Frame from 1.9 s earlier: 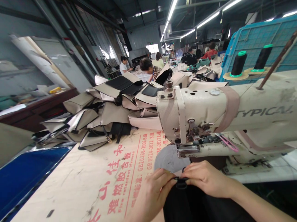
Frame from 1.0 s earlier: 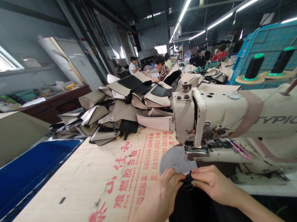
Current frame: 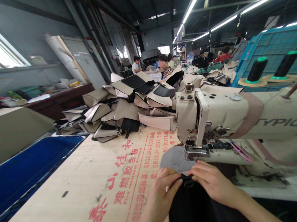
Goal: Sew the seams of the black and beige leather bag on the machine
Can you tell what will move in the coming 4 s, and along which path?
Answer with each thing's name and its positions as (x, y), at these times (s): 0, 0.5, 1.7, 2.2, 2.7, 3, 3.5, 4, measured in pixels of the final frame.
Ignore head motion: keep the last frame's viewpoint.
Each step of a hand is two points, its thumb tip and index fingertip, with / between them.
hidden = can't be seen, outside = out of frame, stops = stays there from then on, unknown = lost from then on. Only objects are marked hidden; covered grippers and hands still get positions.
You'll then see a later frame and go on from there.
black and beige leather bag: (193, 204) (193, 202) (166, 186) (164, 173) (146, 179) (146, 179) (144, 173) (144, 175)
left hand: (181, 181)/(184, 183) (180, 179)/(186, 176) (180, 147)/(176, 154) unknown
right hand: (193, 180)/(190, 182) (193, 177)/(191, 181) (186, 166)/(180, 171) (186, 154)/(179, 155) (185, 156)/(181, 156) (187, 156)/(181, 156) (186, 153)/(181, 154) (187, 152)/(183, 159)

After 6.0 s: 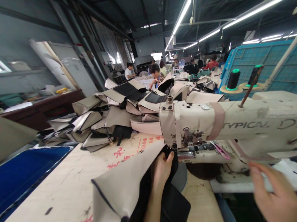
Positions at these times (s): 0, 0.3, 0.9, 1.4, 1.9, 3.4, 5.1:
black and beige leather bag: (137, 187) (136, 186) (136, 183) (137, 184) (136, 182) (139, 182) (143, 177)
left hand: (172, 152)/(165, 163) (172, 152)/(167, 163) (172, 151)/(167, 161) (171, 150)/(167, 160) (170, 148)/(168, 156) (170, 147)/(167, 156) (169, 160)/(169, 161)
right hand: (250, 171)/(249, 164) (174, 160)/(174, 160) (177, 155)/(172, 161) (177, 159)/(179, 169) (177, 154)/(176, 164) unknown

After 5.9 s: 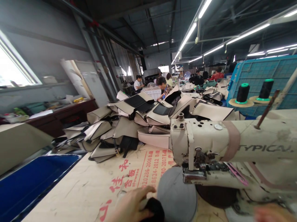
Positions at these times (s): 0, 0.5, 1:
black and beige leather bag: (148, 211) (149, 220) hidden
left hand: (148, 212)/(152, 199) (163, 203)/(164, 196) unknown

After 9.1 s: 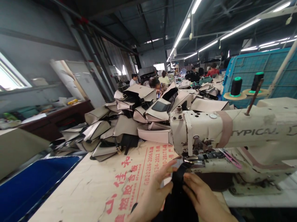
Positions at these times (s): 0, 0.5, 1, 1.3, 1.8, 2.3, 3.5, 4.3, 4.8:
black and beige leather bag: (175, 204) (180, 214) outside outside (192, 220) (185, 219) (188, 220) (167, 213) (163, 183)
left hand: (172, 186)/(176, 164) (179, 193)/(172, 186) (186, 205)/(182, 203) (177, 206)/(184, 208) (195, 204)/(187, 207) (191, 190)/(183, 198) (184, 195)/(191, 196) (174, 182)/(172, 191) unknown
right hand: (186, 189)/(179, 181) (188, 190)/(180, 182) (189, 205)/(186, 197) (190, 208)/(188, 206) (195, 208)/(192, 203) (194, 207)/(201, 209) (196, 196)/(192, 194) (189, 176)/(191, 184) (186, 166)/(180, 169)

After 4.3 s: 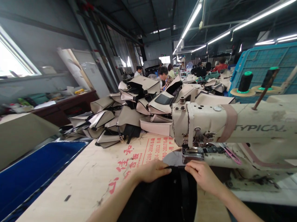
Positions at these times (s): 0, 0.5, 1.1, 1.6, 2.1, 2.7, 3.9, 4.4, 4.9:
black and beige leather bag: (162, 197) (161, 171) (157, 173) (152, 172) (150, 173) (151, 172) (153, 169) (153, 168) (152, 170)
right hand: (186, 167)/(187, 174) (184, 157)/(178, 160) stops

